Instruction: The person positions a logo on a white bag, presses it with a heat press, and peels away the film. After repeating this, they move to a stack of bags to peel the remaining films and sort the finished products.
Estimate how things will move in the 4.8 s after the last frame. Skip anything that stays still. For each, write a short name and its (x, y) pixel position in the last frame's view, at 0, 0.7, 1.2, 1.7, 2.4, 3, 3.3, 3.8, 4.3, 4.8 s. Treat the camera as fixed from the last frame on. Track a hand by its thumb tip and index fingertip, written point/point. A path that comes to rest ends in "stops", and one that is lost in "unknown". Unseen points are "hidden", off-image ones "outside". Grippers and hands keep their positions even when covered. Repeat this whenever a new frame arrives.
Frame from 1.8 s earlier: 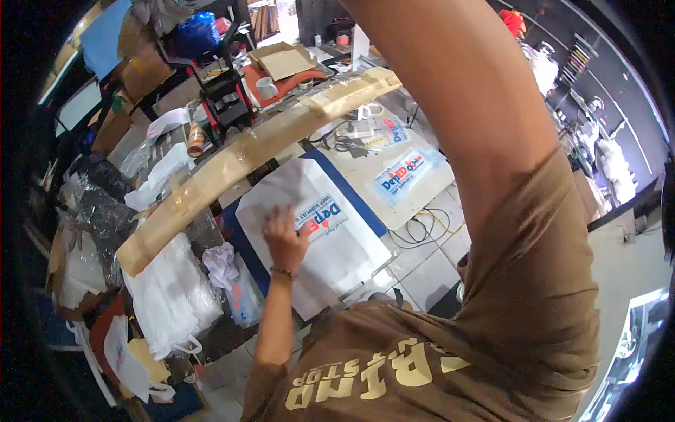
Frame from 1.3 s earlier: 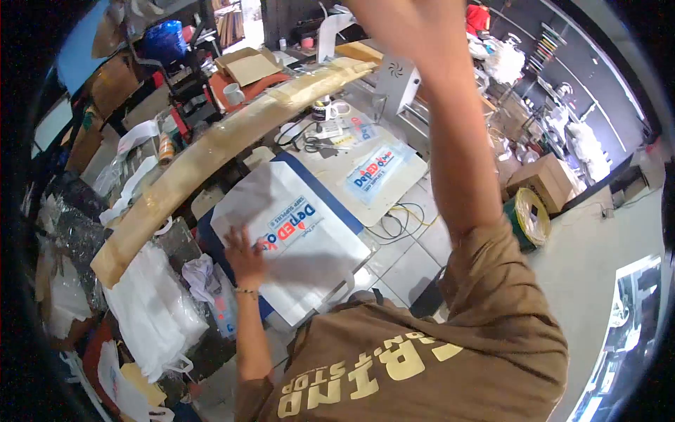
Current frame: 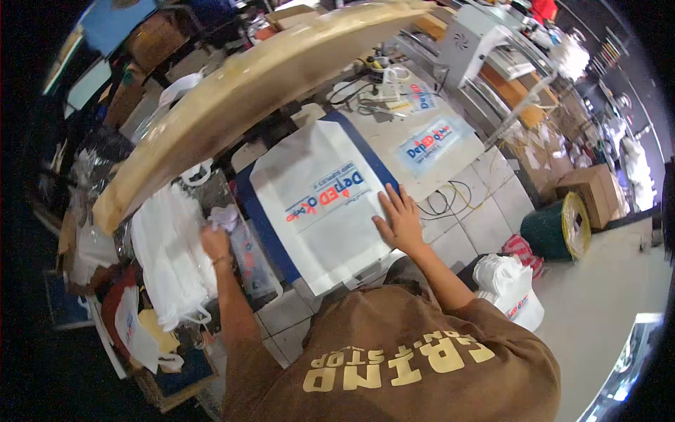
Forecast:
crumpled white wiping cloth: (223, 218) (356, 177) (329, 185) (326, 180) (298, 196) (268, 248) (236, 226) (232, 245) stops
left hand: (217, 225)/(211, 220) (356, 175)/(359, 165) (327, 181)/(330, 173) (350, 171)/(347, 169) (303, 185)/(304, 185) (287, 217)/(285, 217) (227, 215)/(222, 214) (288, 212)/(277, 204) (285, 206)/(274, 201) (314, 223)/(315, 220)

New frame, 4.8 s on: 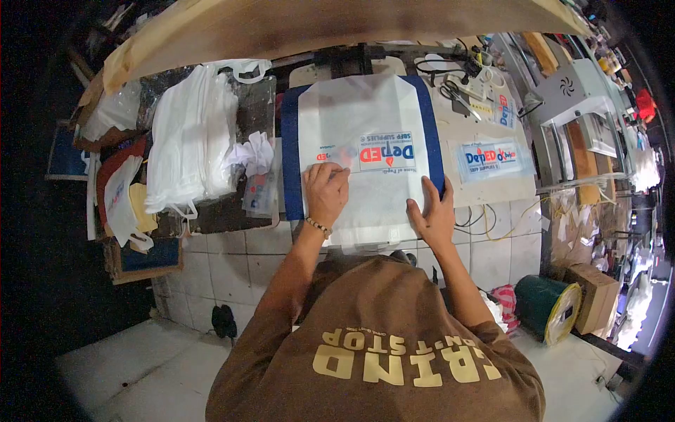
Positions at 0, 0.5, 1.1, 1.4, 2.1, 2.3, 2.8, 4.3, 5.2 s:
left hand: (345, 174)/(347, 172) (347, 175)/(349, 165) (345, 160)/(334, 138) (366, 159)/(350, 130) (396, 156)/(388, 126) (413, 164)/(404, 137) (465, 285)/(466, 280) (465, 241)/(458, 234) (542, 238)/(538, 235)
right hand: (411, 200)/(427, 177) (411, 201)/(428, 177) (415, 201)/(432, 177) (418, 203)/(434, 178) (429, 223)/(441, 200) (467, 264)/(472, 251) (464, 336)/(467, 342) (476, 317)/(476, 318) (533, 312)/(529, 311)

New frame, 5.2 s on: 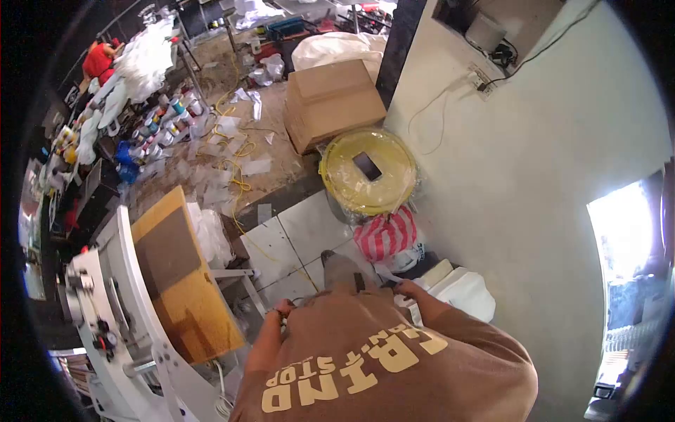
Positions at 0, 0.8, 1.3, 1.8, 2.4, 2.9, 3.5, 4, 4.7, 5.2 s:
translucent logo transfer film: hidden hidden hidden (134, 45) (134, 45) (134, 45) (134, 45) (136, 43) (133, 47) (120, 56)
left hand: (299, 307)/(297, 305) (252, 190)/(252, 196) (211, 165)/(212, 172) (197, 170)/(197, 174) (132, 81)/(131, 82) (128, 62)/(125, 63) (143, 40)/(146, 35) (144, 38)/(145, 36) (127, 52)/(128, 51) (111, 58)/(111, 58)
right hand: (392, 287)/(392, 288) (292, 166)/(289, 165) (245, 115)/(245, 117) (231, 99)/(234, 100) (163, 43)/(166, 46) (143, 35)/(153, 33) (142, 40)/(147, 38) stops

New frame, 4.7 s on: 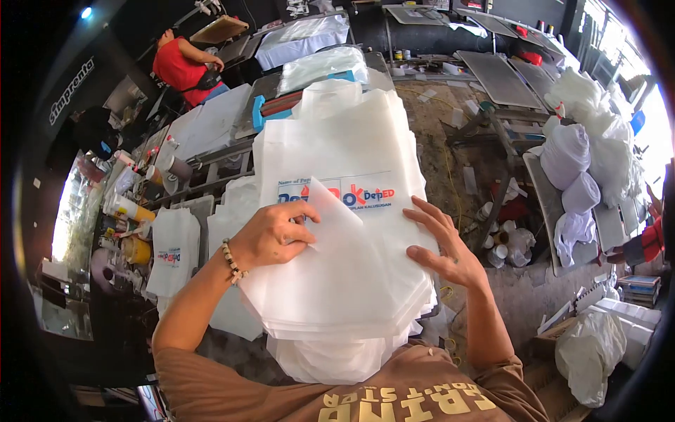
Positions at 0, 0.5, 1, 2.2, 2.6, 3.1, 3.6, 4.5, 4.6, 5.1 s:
translucent logo transfer film: (332, 216) (261, 237) (236, 358) hidden hidden hidden hidden hidden hidden hidden
white tote bag with DepEd logo: (337, 224) (337, 224) (337, 224) (326, 216) (306, 227) (195, 282) (235, 293) stops
left hand: (302, 241)/(310, 239) (223, 273)/(221, 268) (225, 324)/(228, 316) (259, 206)/(251, 199) (241, 234)/(232, 213) (178, 301)/(172, 293) (251, 326)/(247, 336) (289, 196)/(279, 179) (287, 203)/(279, 186) (287, 203)/(276, 191)
right hand: (411, 252)/(408, 212) (411, 254)/(408, 211) (411, 248)/(408, 205) (423, 229)/(419, 189) (421, 220)/(414, 193) (415, 228)/(412, 202) (411, 232)/(425, 200) (400, 251)/(404, 222) stops

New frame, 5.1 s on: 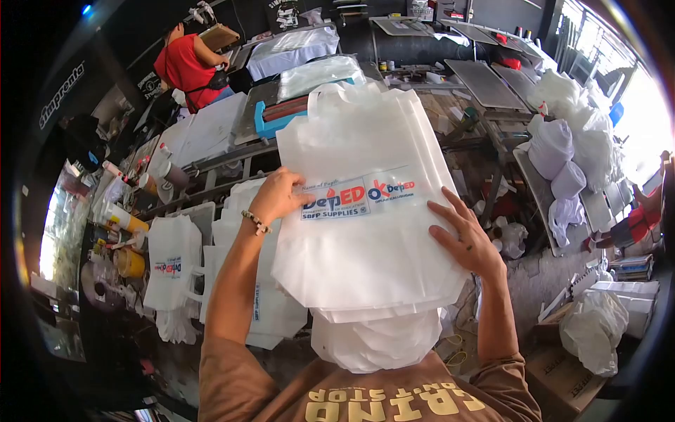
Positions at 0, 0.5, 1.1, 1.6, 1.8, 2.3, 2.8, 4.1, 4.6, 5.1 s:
translucent logo transfer film: (356, 197) (356, 197) (363, 199) (389, 191) (369, 194) (268, 236) hidden hidden hidden hidden
white tote bag with DepEd logo: (362, 216) (362, 216) (362, 216) (362, 216) (362, 216) (362, 216) (355, 213) (259, 285) (225, 297) (199, 236)
left hand: (311, 196)/(298, 185) (345, 178)/(343, 158) (401, 173)/(411, 162) (372, 187)/(375, 186) (336, 205)/(337, 206) (218, 273)/(212, 267) (275, 187)/(275, 190) (251, 312)/(234, 325) (204, 283)/(189, 276) unknown
right hand: (435, 230)/(433, 205) (435, 232)/(433, 206) (434, 233)/(434, 207) (434, 233)/(434, 207) (434, 233)/(433, 207) (434, 233)/(433, 206) (432, 230)/(433, 199) (438, 220)/(433, 195) (437, 223)/(436, 195) (440, 184)/(447, 171)

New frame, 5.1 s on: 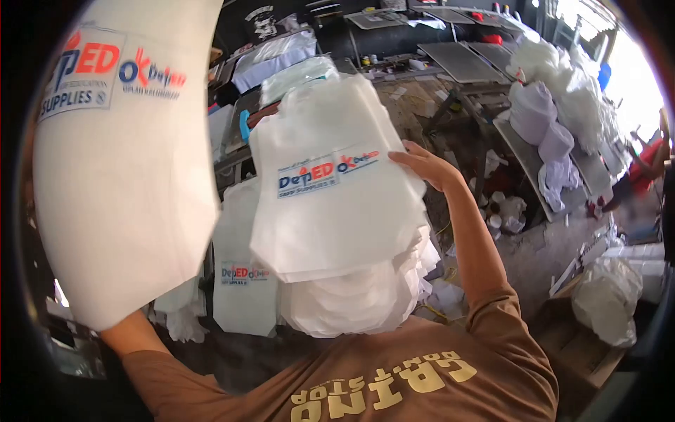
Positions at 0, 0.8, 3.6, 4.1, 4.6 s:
white tote bag with DepEd logo: (127, 148) (303, 185) outside (590, 344) outside
stack of white printed tote bags: (335, 190) (343, 190) outside hidden hidden
left hand: (66, 71)/(82, 48) (279, 179)/(274, 160) unknown
right hand: (390, 153)/(405, 143) (404, 130)/(389, 146) outside/(505, 246) unknown

